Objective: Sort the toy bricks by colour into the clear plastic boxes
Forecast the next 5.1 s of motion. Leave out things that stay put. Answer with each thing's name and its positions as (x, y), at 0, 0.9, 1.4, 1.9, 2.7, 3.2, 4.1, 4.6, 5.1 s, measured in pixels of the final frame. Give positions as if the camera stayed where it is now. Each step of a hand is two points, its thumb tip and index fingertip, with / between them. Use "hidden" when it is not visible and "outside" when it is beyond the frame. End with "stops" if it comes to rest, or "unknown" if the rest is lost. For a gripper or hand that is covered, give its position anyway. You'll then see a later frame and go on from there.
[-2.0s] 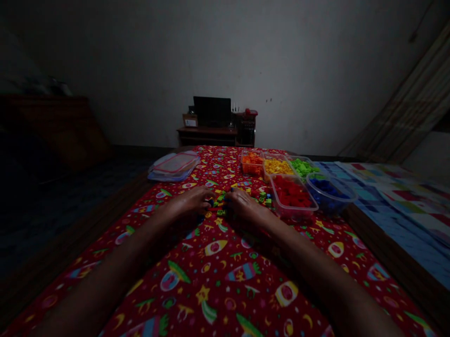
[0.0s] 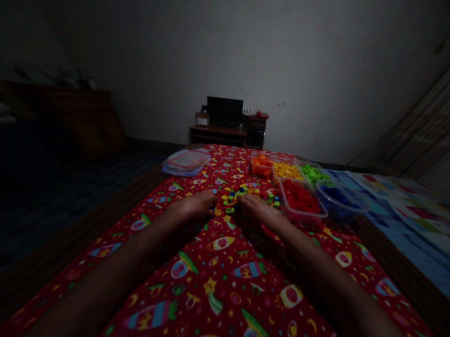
handful of blue toy bricks: hidden (229, 197) (236, 198) (239, 195) (347, 175) hidden hidden hidden hidden
handful of blue toy bricks: hidden hidden hidden hidden hidden hidden hidden (242, 190) (220, 178)
left hand: (211, 214)/(215, 211) (227, 199)/(228, 199) (232, 198)/(236, 199) (231, 200)/(233, 174) (226, 203)/(228, 206) (233, 200)/(231, 205) (234, 194)/(236, 196) (234, 185)/(234, 185) (223, 173)/(225, 174)
right hand: (244, 207)/(236, 209) (237, 206)/(233, 203) (234, 191)/(232, 199) (227, 194)/(232, 194) (341, 180)/(339, 175) (339, 178)/(337, 174) (270, 188)/(264, 191) (256, 192)/(254, 192) (240, 188)/(237, 188)

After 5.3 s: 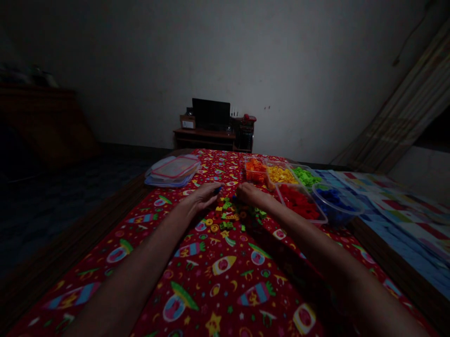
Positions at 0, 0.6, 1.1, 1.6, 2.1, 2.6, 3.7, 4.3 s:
handful of blue toy bricks: (217, 191) (223, 194) (228, 196) (231, 205) (233, 202) (234, 199) hidden hidden
left hand: (223, 185)/(223, 186) (232, 198)/(232, 200) (231, 196)/(234, 198) (232, 209)/(233, 211) (233, 192)/(228, 199) (238, 189)/(241, 191) (210, 182)/(215, 181) (214, 193)/(216, 196)
right hand: (241, 195)/(237, 197) (267, 196)/(265, 197) (270, 198)/(267, 202) (241, 203)/(242, 200) (242, 192)/(239, 192) (242, 194)/(235, 192) (233, 234)/(245, 242) (269, 242)/(269, 245)

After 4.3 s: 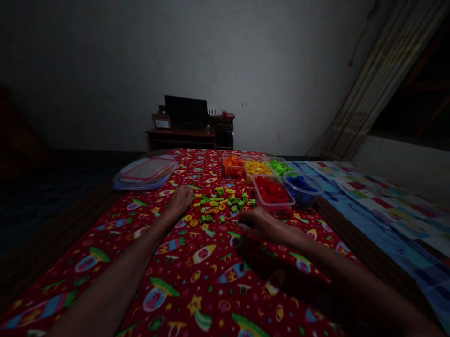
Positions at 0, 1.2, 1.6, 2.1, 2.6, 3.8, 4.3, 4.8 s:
handful of green toy bricks: (210, 208) (210, 208) (210, 208) (210, 208) (210, 208) (210, 208) (210, 202) (231, 202)
left hand: (192, 191)/(196, 194) (194, 192)/(197, 194) (194, 192)/(197, 194) (194, 192)/(197, 194) (194, 192)/(198, 194) (206, 206)/(210, 207) (205, 212)/(209, 211) (201, 208)/(206, 210)
right hand: (244, 227)/(244, 230) (256, 233)/(256, 235) (303, 170)/(305, 174) (300, 180)/(296, 181) (306, 177)/(297, 177) (243, 203)/(235, 201) (235, 202)/(236, 208) (235, 211)/(234, 212)

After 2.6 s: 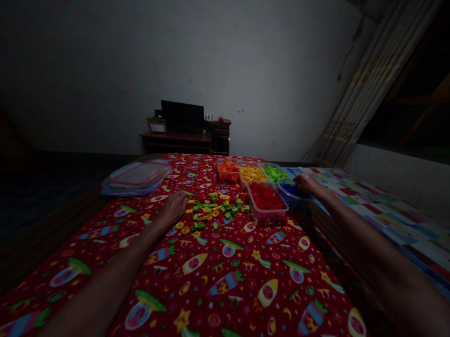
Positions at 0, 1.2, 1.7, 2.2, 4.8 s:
handful of green toy bricks: (202, 214) (202, 214) (204, 209) (225, 208) hidden
left hand: (188, 198)/(191, 200) (200, 212)/(203, 214) (198, 219)/(202, 218) (194, 215)/(199, 217) (191, 192)/(193, 190)
right hand: (299, 184)/(291, 184) (237, 209)/(230, 208) (230, 209)/(230, 215) (229, 218)/(228, 219) unknown

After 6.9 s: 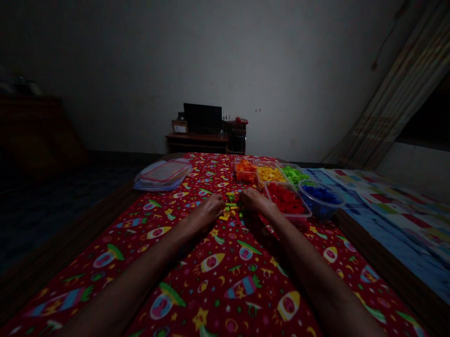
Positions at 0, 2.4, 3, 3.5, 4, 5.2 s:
handful of yellow toy bricks: (229, 208) (261, 177) (267, 173) hidden hidden hidden
left hand: (223, 210)/(222, 214) (203, 185)/(205, 180) (197, 188)/(200, 183) unknown
right hand: (245, 200)/(242, 201) (259, 166)/(262, 166) (269, 155)/(268, 155) (242, 194)/(241, 197) (238, 228)/(238, 230) (231, 204)/(231, 206)

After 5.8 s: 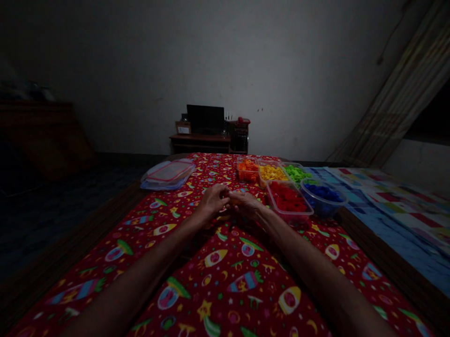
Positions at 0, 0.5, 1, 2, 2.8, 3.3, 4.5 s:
handful of yellow toy bricks: (229, 199) (261, 175) (272, 171) hidden hidden hidden hidden
handful of green toy bricks: (232, 201) (232, 201) (232, 201) (232, 201) (228, 199) (214, 196) (231, 198)
left hand: (228, 198)/(230, 195) (222, 205)/(222, 205) (216, 200)/(216, 206) (208, 203)/(210, 203) (222, 204)/(225, 199) (217, 200)/(219, 195) unknown
right hand: (226, 193)/(227, 196) (257, 171)/(259, 172) unknown

